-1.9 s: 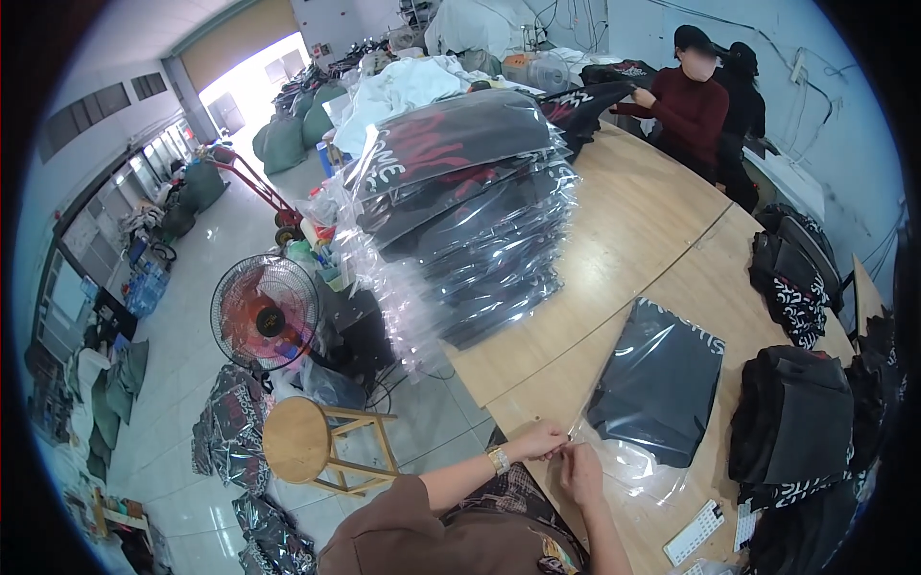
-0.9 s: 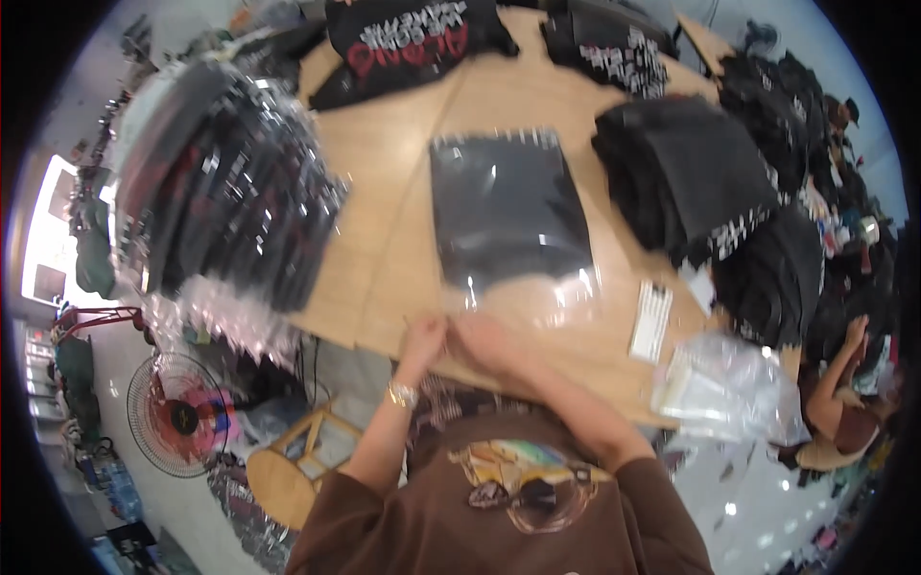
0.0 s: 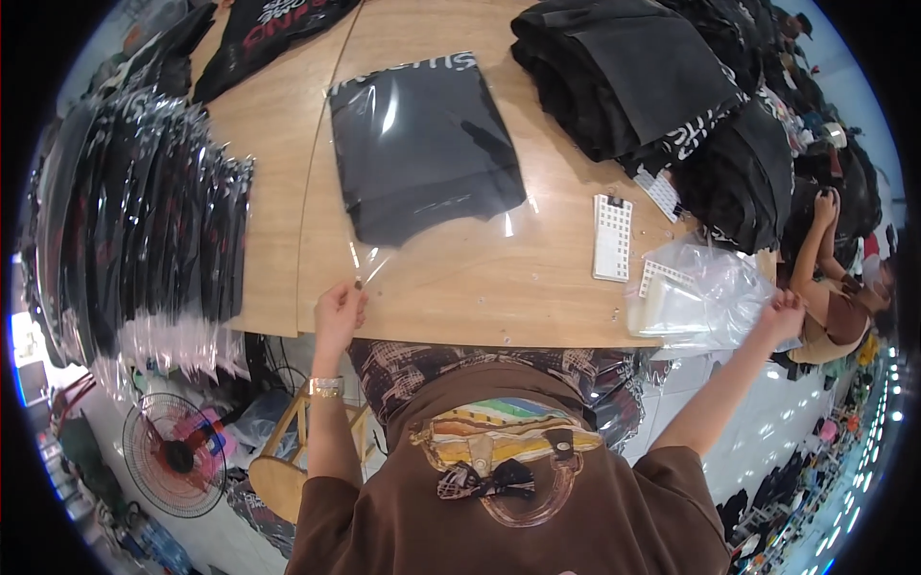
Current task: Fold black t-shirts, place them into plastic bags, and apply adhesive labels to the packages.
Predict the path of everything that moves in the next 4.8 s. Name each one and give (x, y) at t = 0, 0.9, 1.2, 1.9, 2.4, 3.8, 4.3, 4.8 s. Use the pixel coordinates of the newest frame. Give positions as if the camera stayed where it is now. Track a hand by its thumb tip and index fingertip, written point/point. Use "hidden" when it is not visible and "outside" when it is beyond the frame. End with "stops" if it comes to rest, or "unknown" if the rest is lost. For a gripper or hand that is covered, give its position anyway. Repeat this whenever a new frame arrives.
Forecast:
black t-shirt in clear plastic bag: (426, 158) (426, 156) (426, 158) (427, 157) (428, 153) (411, 186) (425, 179) (412, 183)
left hand: (358, 286)/(362, 299) (351, 276)/(353, 270) (349, 280)/(351, 273) (345, 246)/(348, 258) (346, 241)/(336, 240) (305, 227)/(286, 223) (448, 249)/(418, 221) (342, 231)/(309, 237)
right hand: (795, 295)/(792, 291) (550, 237)/(545, 229) (549, 239)/(540, 231) (536, 199)/(534, 205) (547, 192)/(554, 188) (477, 334)/(485, 326) (600, 271)/(606, 261) (493, 260)/(486, 236)

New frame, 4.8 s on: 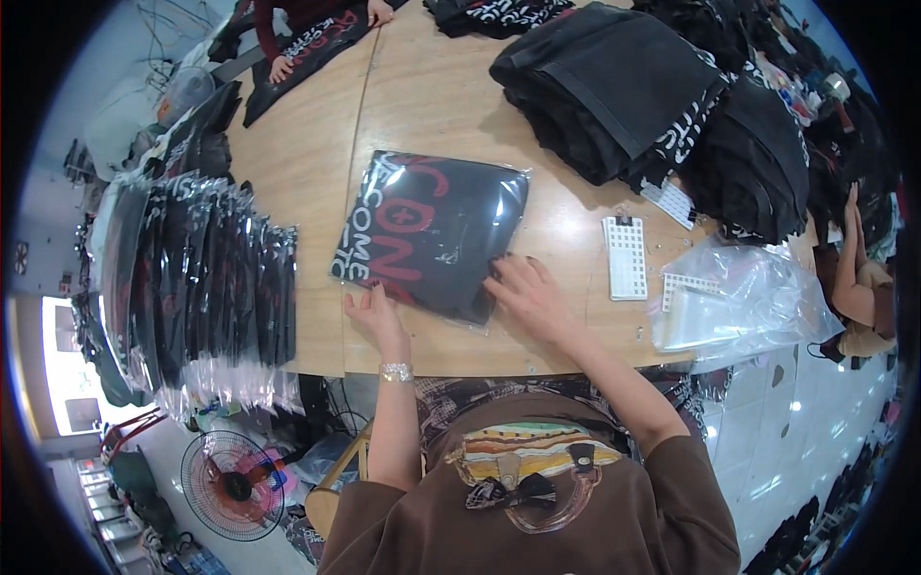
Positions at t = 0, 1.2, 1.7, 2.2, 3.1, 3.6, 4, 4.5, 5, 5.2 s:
black t-shirt in clear plastic bag: (432, 236) (453, 246) (453, 246) (453, 246) (459, 245) (452, 241) (461, 248) (400, 96) (459, 229) (459, 229)
left hand: (377, 284)/(351, 292) (158, 331)/(125, 331) unknown
right hand: (512, 296)/(501, 275) (552, 297)/(547, 286) (549, 296)/(547, 288) (550, 297)/(547, 287) (514, 294)/(512, 258) (538, 219)/(547, 196) (528, 230)/(539, 226) (445, 135)/(443, 123) (539, 314)/(544, 288) (617, 304)/(629, 272)

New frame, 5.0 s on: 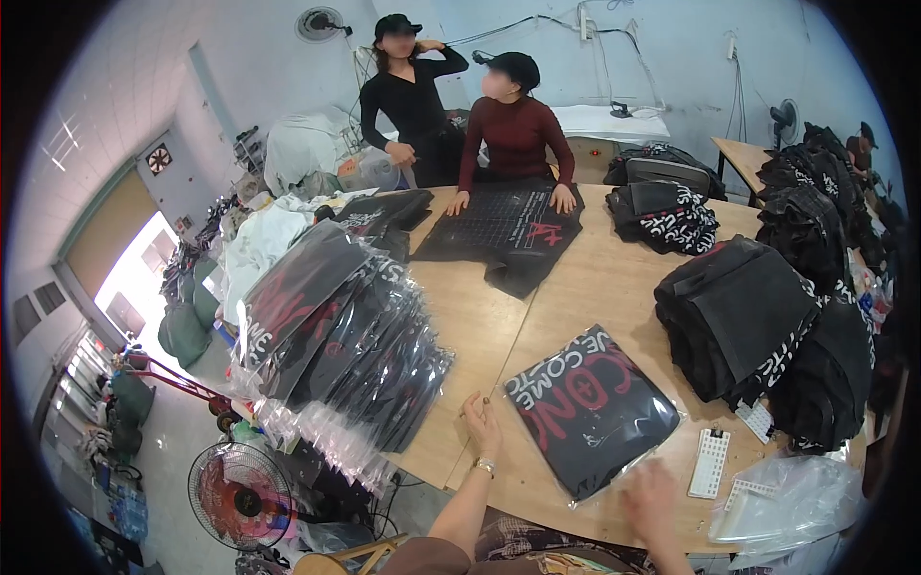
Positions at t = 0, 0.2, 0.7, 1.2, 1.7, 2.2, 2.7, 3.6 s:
white sticker sheets with binder clip: (708, 463) (708, 464) (694, 455) (687, 462) (684, 468) (690, 473) (689, 465) (685, 478)
left hand: (487, 401)/(480, 395) (544, 406)/(537, 395) (659, 465)/(663, 457) (660, 454)/(681, 471) (672, 447)/(646, 469) (689, 461)/(681, 475) (688, 481)/(690, 476) (670, 491)/(664, 501)
right hand: (627, 496)/(640, 477) (687, 503)/(706, 477) (686, 493)/(703, 483) (672, 501)/(681, 486) (682, 499)/(688, 489) (683, 499)/(686, 492) (698, 475)/(701, 470) (705, 450)/(706, 449)

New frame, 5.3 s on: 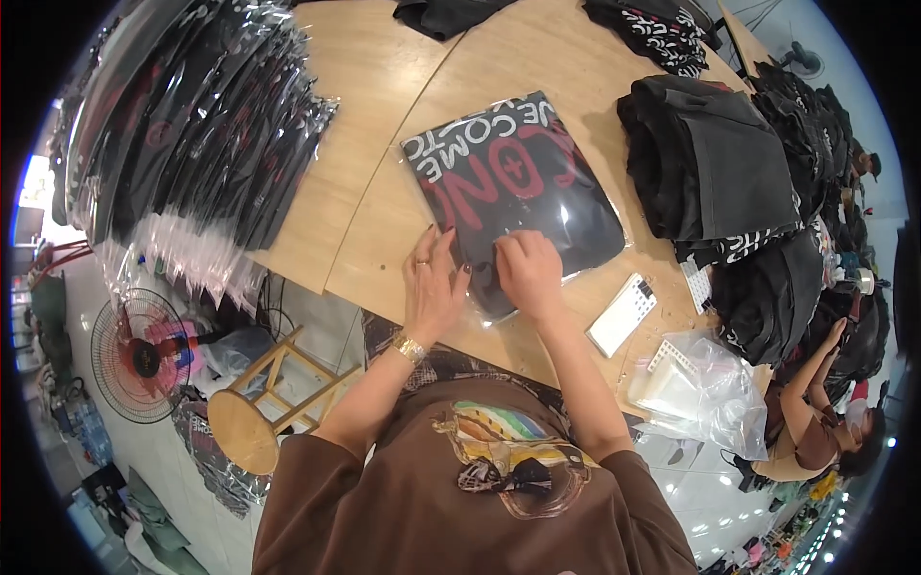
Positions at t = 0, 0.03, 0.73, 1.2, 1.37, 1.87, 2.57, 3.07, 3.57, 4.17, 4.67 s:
black t-shirt in clear plastic bag: (512, 198) (511, 200) (531, 212) hidden hidden (181, 555) hidden hidden hidden hidden hidden
white sticker sheets with binder clip: (622, 315) (622, 315) (622, 315) (622, 315) (622, 315) (622, 315) (664, 300) (655, 299) stops
folded black t-shirt: (727, 158) (727, 158) (727, 158) (727, 158) (727, 158) (727, 158) (727, 158) (727, 158) (714, 164) (709, 162) (710, 172)
left hand: (464, 270)/(449, 231) (463, 270)/(448, 233) (510, 195)/(505, 184) unknown
right hand: (507, 251)/(506, 243) (504, 259)/(503, 250) (641, 260)/(644, 235) (573, 203)/(567, 185) (537, 204)/(528, 187) (567, 257)/(568, 240) (621, 321)/(639, 304) (728, 359)/(733, 355) (701, 216)/(699, 220) (715, 220)/(708, 219) (717, 234)/(713, 228)

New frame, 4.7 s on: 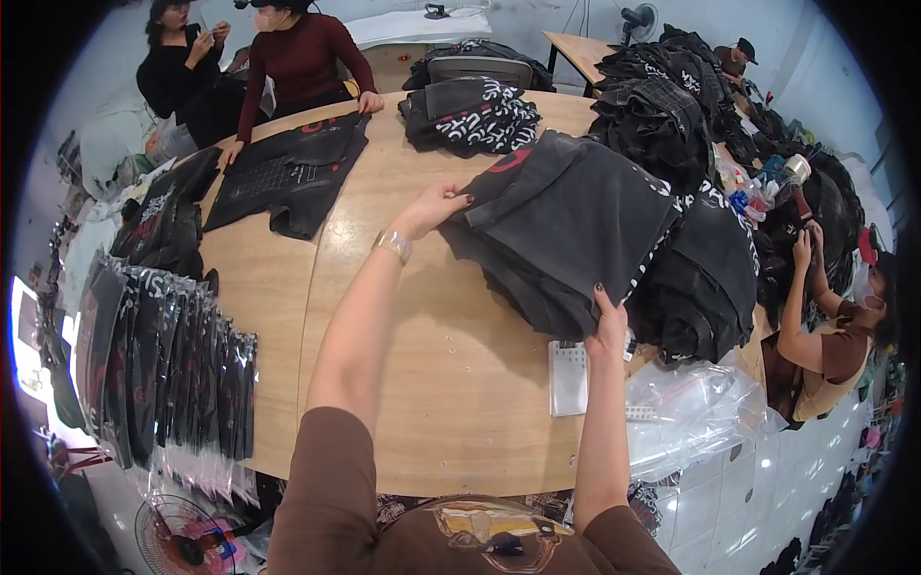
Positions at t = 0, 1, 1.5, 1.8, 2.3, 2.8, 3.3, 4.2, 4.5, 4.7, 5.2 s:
folded black t-shirt: (568, 230) (427, 391) (415, 395) (411, 399) (412, 396) (403, 390) (410, 385) (387, 358) (387, 353) (385, 357) (411, 386)
left hand: (471, 200)/(469, 205) (360, 405)/(357, 414) (364, 435)/(333, 409) (354, 438)/(328, 404) (366, 358)/(346, 330) (421, 330)/(400, 297) (415, 467)/(412, 430) (386, 386)/(384, 378) (380, 383)/(379, 379) (379, 388)/(377, 383) (404, 429)/(403, 395)
right hand: (598, 286)/(598, 279) (506, 395)/(520, 403) (496, 403)/(517, 412) (498, 419)/(506, 395) (453, 433)/(456, 401) (567, 462)/(573, 454) (442, 449)/(438, 439) (416, 362)/(419, 346) (417, 367)/(418, 343) (420, 362)/(414, 344) (483, 488)/(485, 479)

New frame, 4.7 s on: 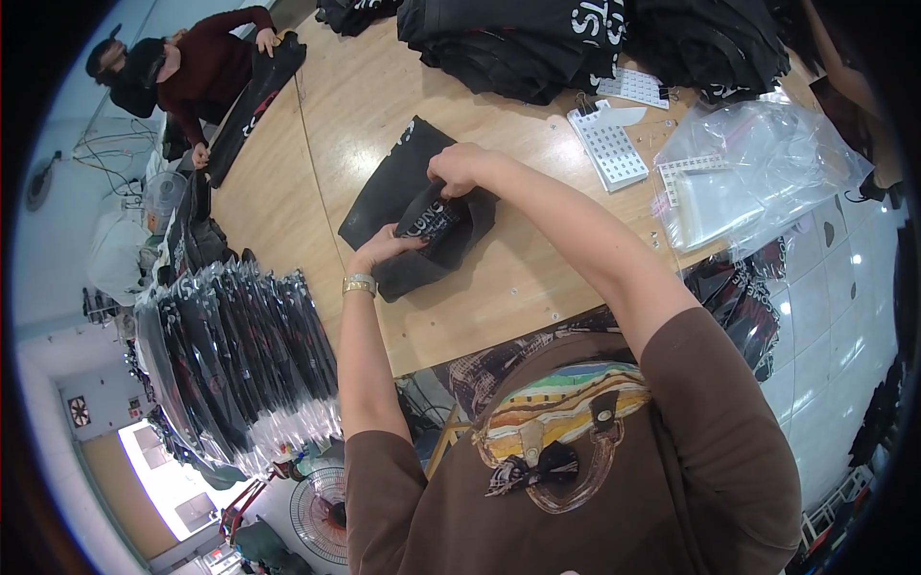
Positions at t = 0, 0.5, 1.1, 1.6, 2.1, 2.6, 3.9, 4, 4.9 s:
folded black t-shirt: (416, 208) (452, 224) stops
empty clear plastic bag: hidden hidden (730, 196) (754, 186) (853, 102) (377, 232) (415, 215) (409, 206) (405, 204)
left hand: (426, 243)/(424, 240) (451, 261)/(439, 229) (475, 247)/(449, 221) (471, 245)/(449, 223) (487, 257)/(461, 225) (431, 259)/(436, 228) (469, 243)/(450, 227) (472, 239)/(463, 227) (465, 227)/(473, 211)
right hand: (450, 195)/(439, 183) (569, 302)/(567, 290) (795, 231)/(796, 233) (809, 161)/(810, 167) unknown

